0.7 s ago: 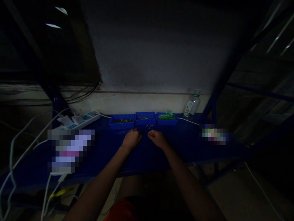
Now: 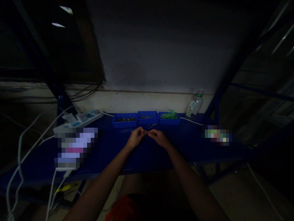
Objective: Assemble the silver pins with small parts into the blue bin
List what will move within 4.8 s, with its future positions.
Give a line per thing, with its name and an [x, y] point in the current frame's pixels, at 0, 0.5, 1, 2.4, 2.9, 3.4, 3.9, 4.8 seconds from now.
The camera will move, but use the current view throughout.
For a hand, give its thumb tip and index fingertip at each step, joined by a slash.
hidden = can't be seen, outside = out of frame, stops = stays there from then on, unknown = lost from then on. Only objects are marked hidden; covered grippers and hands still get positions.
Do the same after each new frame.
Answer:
left hand: [147, 133]/[142, 134] [148, 133]/[142, 136] [149, 134]/[151, 134] [148, 135]/[149, 135] [148, 136]/[149, 137] [147, 136]/[148, 136] [146, 132]/[147, 132] [150, 130]/[149, 131]
right hand: [150, 134]/[148, 134] [148, 134]/[150, 134] [149, 133]/[149, 132] [151, 133]/[150, 132] [149, 134]/[149, 134] [150, 138]/[149, 138] [153, 129]/[153, 126] [155, 132]/[158, 135]

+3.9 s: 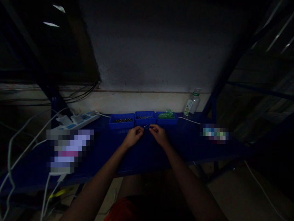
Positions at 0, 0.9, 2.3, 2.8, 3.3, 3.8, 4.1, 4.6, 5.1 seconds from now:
left hand: [143, 132]/[145, 133] [148, 130]/[147, 131] [148, 135]/[149, 136] [149, 135]/[149, 136] [148, 134]/[149, 136] [148, 132]/[149, 133] [146, 131]/[147, 132] [147, 134]/[149, 135] [145, 116]/[142, 114]
right hand: [151, 130]/[151, 127] [153, 132]/[156, 135] [150, 137]/[149, 136] [149, 134]/[148, 133] [147, 134]/[148, 133] [148, 135]/[147, 135] [149, 132]/[148, 132] [149, 133]/[148, 131] [153, 131]/[152, 130]

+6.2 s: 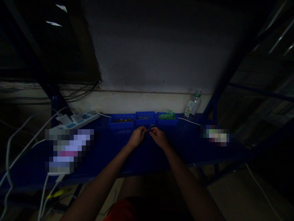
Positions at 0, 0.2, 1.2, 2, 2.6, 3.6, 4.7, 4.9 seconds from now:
silver pin: [148, 130] [147, 132] [147, 132] [147, 132] [147, 132] [147, 133] [144, 124] hidden
left hand: [146, 130]/[147, 132] [146, 133]/[147, 135] [147, 133]/[148, 134] [146, 134]/[147, 135] [147, 134]/[147, 134] [147, 137]/[149, 136] [144, 127]/[143, 127] [143, 118]/[140, 118]

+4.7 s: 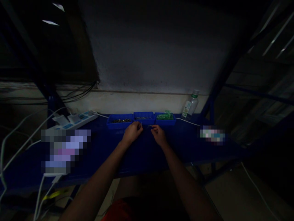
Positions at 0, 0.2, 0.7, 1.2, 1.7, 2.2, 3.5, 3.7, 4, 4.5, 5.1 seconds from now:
silver pin: hidden hidden hidden [146, 133] [147, 132] [147, 133] [147, 133] [147, 131] [148, 132] [144, 119] hidden
left hand: [142, 127]/[141, 128] [141, 119]/[138, 118] [149, 128]/[148, 128] [146, 134]/[146, 136] [145, 133]/[146, 133] [148, 135]/[148, 134] [147, 136]/[147, 136] [145, 133]/[146, 133] [147, 134]/[148, 133] [145, 120]/[143, 117] [150, 126]/[149, 127]
right hand: [152, 130]/[152, 127] [152, 131]/[151, 128] [154, 130]/[153, 127] [148, 135]/[146, 135] [149, 133]/[147, 133] [147, 136]/[147, 138] [148, 133]/[147, 133] [149, 132]/[148, 132] [147, 135]/[146, 136] [150, 133]/[148, 130] [154, 130]/[153, 129]

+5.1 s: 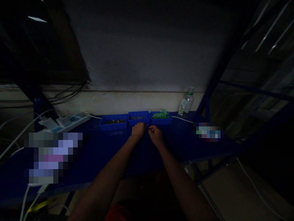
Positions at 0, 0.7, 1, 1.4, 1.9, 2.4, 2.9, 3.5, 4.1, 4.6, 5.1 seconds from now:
silver pin: hidden [142, 132] [142, 133] [141, 135] [140, 134] [142, 134] [141, 133] [142, 132] [142, 133] [135, 123] hidden
left hand: [145, 126]/[144, 127] [140, 134]/[141, 135] [140, 136]/[141, 135] [140, 137]/[142, 137] [141, 137]/[142, 138] [142, 136]/[143, 136] [141, 136]/[142, 137] [140, 133]/[141, 133] [141, 135]/[142, 136] [135, 126]/[134, 126] [146, 126]/[144, 126]
right hand: [150, 130]/[149, 129] [145, 133]/[144, 133] [143, 134]/[143, 134] [142, 136]/[141, 135] [141, 136]/[141, 135] [143, 138]/[143, 140] [143, 134]/[141, 133] [144, 133]/[144, 133] [144, 133]/[143, 132] [151, 129]/[150, 125] [151, 130]/[150, 126]

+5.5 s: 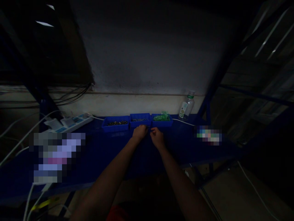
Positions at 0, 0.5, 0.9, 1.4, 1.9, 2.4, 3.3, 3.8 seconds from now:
left hand: [147, 129]/[146, 130] [141, 138]/[142, 138] [141, 137]/[142, 137] [142, 138]/[144, 138] [141, 135]/[142, 136] [142, 137]/[143, 137] [141, 136]/[142, 136] [141, 138]/[143, 139]
right hand: [152, 132]/[151, 130] [144, 138]/[144, 138] [143, 138]/[143, 140] [143, 136]/[142, 138] [143, 137]/[142, 139] [145, 134]/[144, 134] [143, 137]/[142, 138] [145, 135]/[143, 135]

